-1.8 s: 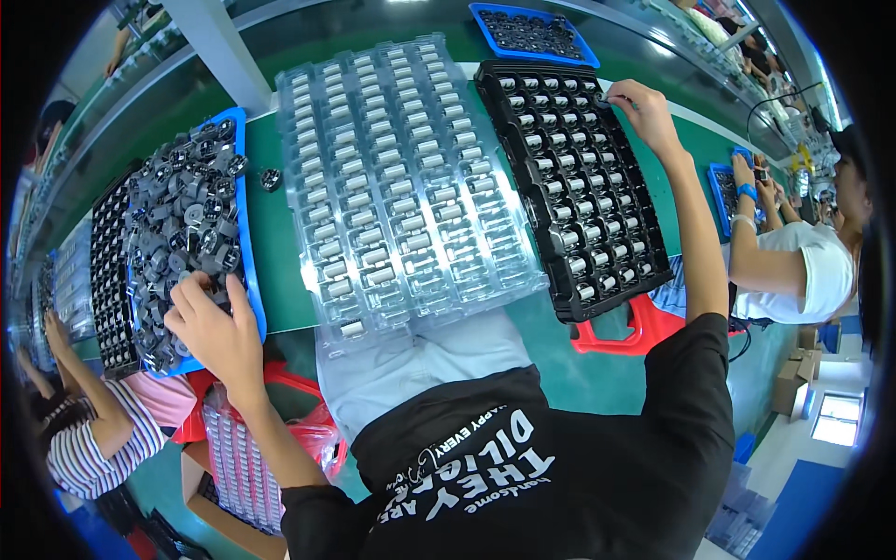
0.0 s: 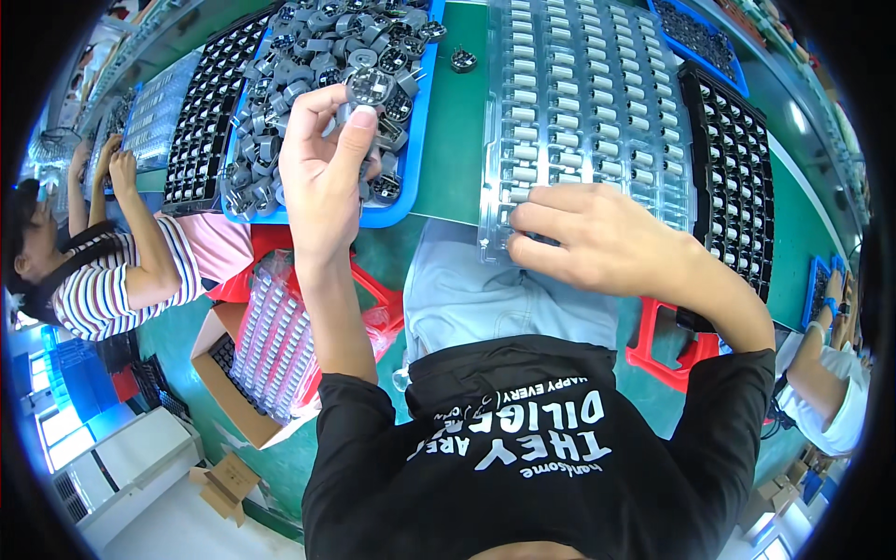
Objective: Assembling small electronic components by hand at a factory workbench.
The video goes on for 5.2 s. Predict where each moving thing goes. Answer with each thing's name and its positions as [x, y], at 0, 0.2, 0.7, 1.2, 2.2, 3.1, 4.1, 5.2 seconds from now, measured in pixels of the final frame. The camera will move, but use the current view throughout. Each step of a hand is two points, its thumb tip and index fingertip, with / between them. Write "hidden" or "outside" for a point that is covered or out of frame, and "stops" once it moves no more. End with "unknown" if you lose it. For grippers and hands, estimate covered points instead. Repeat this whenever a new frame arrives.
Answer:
gray round plug housing: [368, 88] [397, 97] [540, 119] [564, 182] [578, 209] [768, 152] hidden hidden
gray round plug housing: hidden hidden hidden hidden hidden [515, 191] [520, 187] [532, 166]
small white electronic insert: hidden hidden [588, 149] [605, 194] hidden hidden hidden hidden
left hand: [372, 112]/[357, 93] [377, 121]/[395, 96] [499, 121]/[547, 151] [529, 189]/[542, 174] [554, 219]/[545, 181] [506, 166]/[551, 154] [486, 165]/[534, 163] [505, 162]/[539, 141]
right hand: [540, 253]/[533, 240] [547, 246]/[545, 228] [597, 182]/[579, 122] [609, 221]/[605, 158] [601, 231]/[608, 206] [775, 159]/[777, 154] [624, 214]/[620, 197] [614, 209]/[614, 195]

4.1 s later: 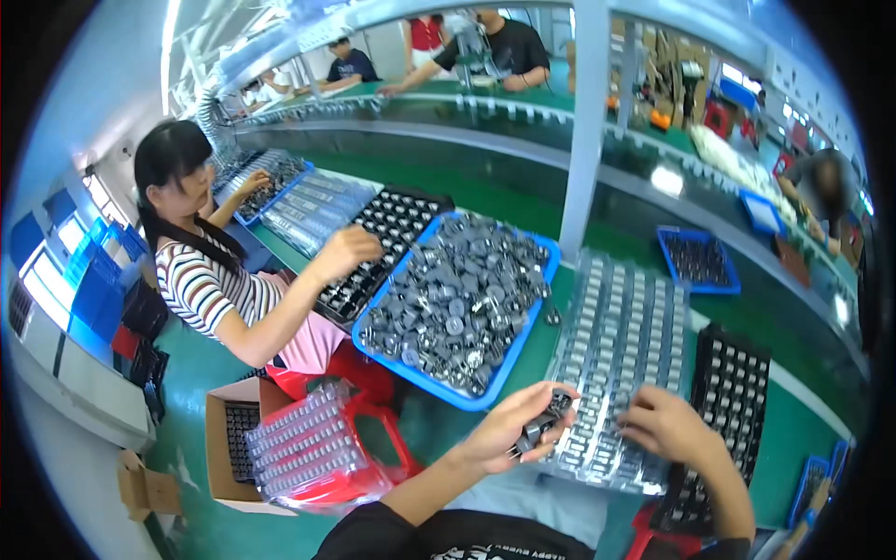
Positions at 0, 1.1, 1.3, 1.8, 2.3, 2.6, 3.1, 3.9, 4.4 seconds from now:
gray round plug housing: [559, 406] [570, 395] [580, 397] [562, 404] [560, 408] [572, 408] [564, 412] [570, 413] [572, 421]
left hand: [543, 388]/[572, 393] [555, 388]/[579, 379] [562, 388]/[585, 380] [541, 386]/[575, 390] [558, 430]/[558, 387] [551, 415]/[548, 392] [560, 430]/[561, 396] [563, 427]/[566, 388] [564, 433]/[567, 397]
right hand: [625, 436]/[625, 424] [617, 431]/[619, 421] [610, 426]/[605, 411] [584, 446]/[595, 409] [581, 445]/[598, 408] [581, 437]/[589, 408] [575, 434]/[585, 406] [579, 434]/[594, 407] [580, 439]/[596, 414]

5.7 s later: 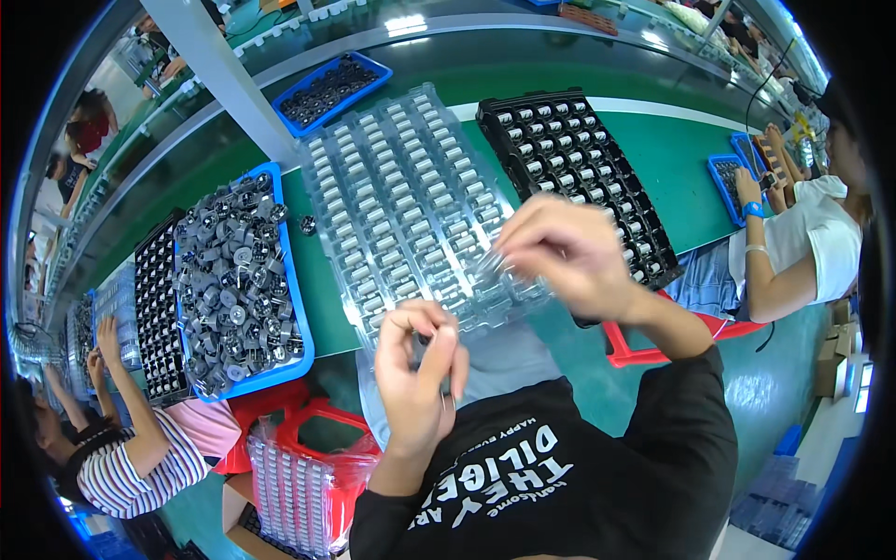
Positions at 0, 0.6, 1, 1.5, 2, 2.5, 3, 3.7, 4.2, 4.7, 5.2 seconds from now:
gray round plug housing: hidden [453, 413] [455, 431] [405, 396] [381, 341] [352, 326] [345, 321] [351, 328] [355, 334] [364, 332] [381, 346]
gray round plug housing: hidden [455, 444] [448, 451] [411, 428] [373, 393] [329, 349] [320, 340] [318, 349] [322, 352] [323, 355] [343, 392]
left hand: [451, 346]/[426, 336] [444, 393]/[465, 405] [440, 397]/[464, 421] [389, 382]/[419, 403] [387, 364]/[394, 332] [373, 338]/[348, 299] [343, 330]/[341, 312] [373, 353]/[321, 322] [381, 355]/[330, 329] [386, 354]/[342, 330] [407, 362]/[364, 370]
right hand: [517, 245]/[512, 244] [631, 152]/[628, 148] [589, 149]/[586, 145] [433, 286]/[415, 283] [431, 287]/[416, 283] [400, 324]/[364, 311] [400, 334]/[366, 311] [388, 326]/[364, 298] [388, 337]/[362, 306] [396, 333]/[364, 311] [407, 344]/[373, 332]

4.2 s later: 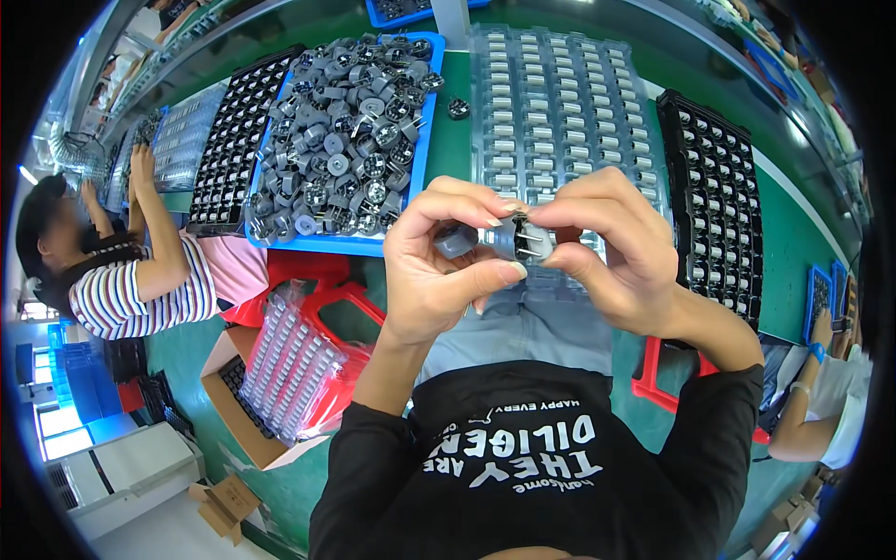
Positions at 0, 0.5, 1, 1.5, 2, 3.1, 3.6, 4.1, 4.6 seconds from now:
gray round plug housing: [507, 238] [517, 240] [533, 264] [534, 270] [542, 283] [535, 301] [622, 238] hidden hidden
gray round plug housing: [455, 239] [452, 244] [459, 294] [454, 281] [459, 291] [452, 304] [503, 288] [514, 391] [547, 277]
left hand: [517, 274]/[481, 218] [522, 275]/[495, 226] [543, 294]/[508, 282] [545, 300]/[506, 257] [550, 313]/[513, 266] [546, 330]/[514, 287] [539, 281]/[521, 267] [520, 369]/[539, 383] [547, 297]/[575, 249]
right hand: [543, 259]/[535, 212] [546, 258]/[536, 218] [555, 275]/[544, 246] [554, 290]/[548, 262] [563, 293]/[568, 270] [559, 308]/[557, 285] [652, 228]/[656, 218] [763, 241]/[761, 232] [592, 210]/[582, 195]

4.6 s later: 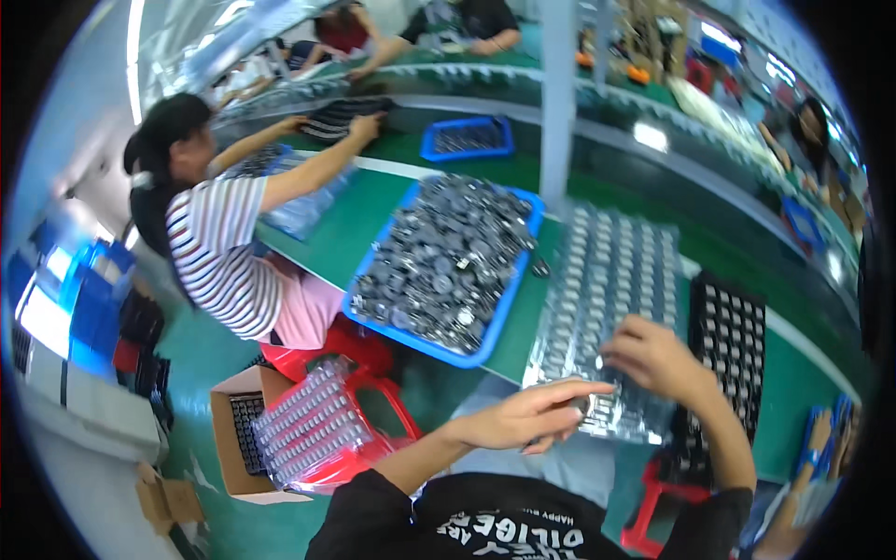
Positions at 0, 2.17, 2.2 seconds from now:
gray round plug housing: [577, 405] [554, 351] [554, 355]
left hand: [575, 418]/[601, 388] [539, 348]/[559, 330] [541, 353]/[561, 335]
right hand: [619, 362]/[614, 350] [594, 386]/[592, 372] [595, 386]/[594, 369]

